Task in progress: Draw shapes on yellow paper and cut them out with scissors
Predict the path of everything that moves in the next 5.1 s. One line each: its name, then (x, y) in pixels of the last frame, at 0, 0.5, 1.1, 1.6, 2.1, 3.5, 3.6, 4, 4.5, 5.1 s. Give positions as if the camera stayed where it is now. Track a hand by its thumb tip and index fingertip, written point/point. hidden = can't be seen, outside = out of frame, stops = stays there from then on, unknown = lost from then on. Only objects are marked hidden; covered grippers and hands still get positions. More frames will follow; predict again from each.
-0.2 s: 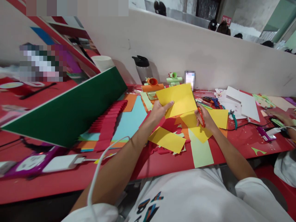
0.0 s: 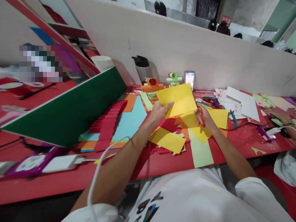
small yellow paper rectangle: (177, 101) (178, 101) (179, 102) (179, 102) (180, 103) (181, 105) stops
left hand: (175, 101)/(173, 97) (176, 102)/(175, 97) (177, 103)/(176, 101) (177, 103)/(176, 101) (179, 104)/(177, 102) (180, 106)/(178, 104) (181, 106)/(178, 104) (181, 106)/(179, 103) (182, 106)/(179, 104) (182, 107)/(179, 107)

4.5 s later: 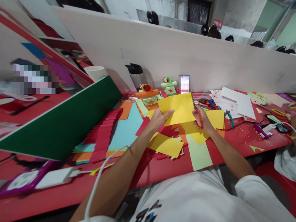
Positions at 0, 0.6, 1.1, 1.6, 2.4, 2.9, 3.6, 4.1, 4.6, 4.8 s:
red and yellow handled scissors: (197, 111) (197, 111) (198, 110) (200, 108) (201, 123) hidden hidden hidden (200, 122) (200, 122)
small yellow paper rectangle: (177, 109) (177, 110) (178, 111) (180, 111) (179, 111) (188, 119) (188, 121) (188, 120) (193, 108) (198, 105)
left hand: (177, 110)/(174, 108) (177, 111)/(175, 111) (178, 111)/(176, 111) (178, 113)/(176, 113) (178, 113)/(177, 111) (187, 120)/(185, 119) (189, 120)/(187, 118) (188, 118)/(185, 119) (184, 115)/(179, 121) (185, 122)/(184, 126)
right hand: (189, 110)/(192, 112) (190, 109)/(192, 112) (190, 109)/(193, 112) (193, 106)/(193, 108) (201, 116)/(200, 118) (192, 110)/(193, 106) (192, 112)/(193, 106) (191, 111)/(192, 105) (197, 107)/(197, 105) (202, 105)/(203, 102)

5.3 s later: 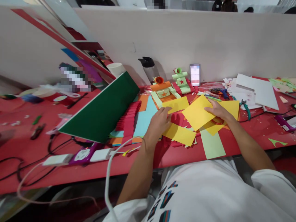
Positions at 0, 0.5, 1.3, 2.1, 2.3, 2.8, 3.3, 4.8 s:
small yellow paper rectangle: (199, 112) (193, 114) stops
left hand: (170, 115)/(171, 110) (160, 135)/(162, 127) (153, 139)/(155, 128) (153, 137)/(156, 125) (147, 139)/(156, 128) (159, 138)/(158, 130) (158, 138)/(157, 130) (153, 136)/(154, 134)

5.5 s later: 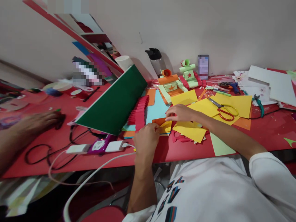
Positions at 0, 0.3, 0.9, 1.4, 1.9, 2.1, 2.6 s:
left hand: (158, 127)/(158, 129) (160, 127)/(160, 129) (159, 128)/(159, 131) (159, 125)/(161, 130) (160, 124)/(160, 126) (160, 126)/(159, 128) (156, 122)/(153, 129)
right hand: (167, 117)/(170, 119) (200, 82)/(197, 79) (203, 78)/(205, 66) (175, 112)/(173, 114) (167, 119)/(168, 121) (168, 119)/(168, 123) (171, 120)/(170, 122)

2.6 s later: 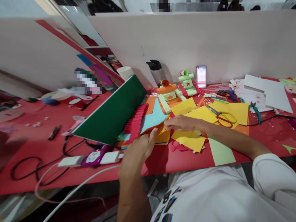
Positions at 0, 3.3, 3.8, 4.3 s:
large yellow paper sheet: (162, 135) (225, 90) (245, 81) (255, 71)
left hand: (155, 131)/(152, 139) (193, 116)/(192, 113) (194, 118)/(193, 109) (193, 114)/(191, 111)
right hand: (170, 128)/(169, 131) (242, 83)/(241, 83) (256, 80)/(250, 79) (254, 83)/(250, 81)

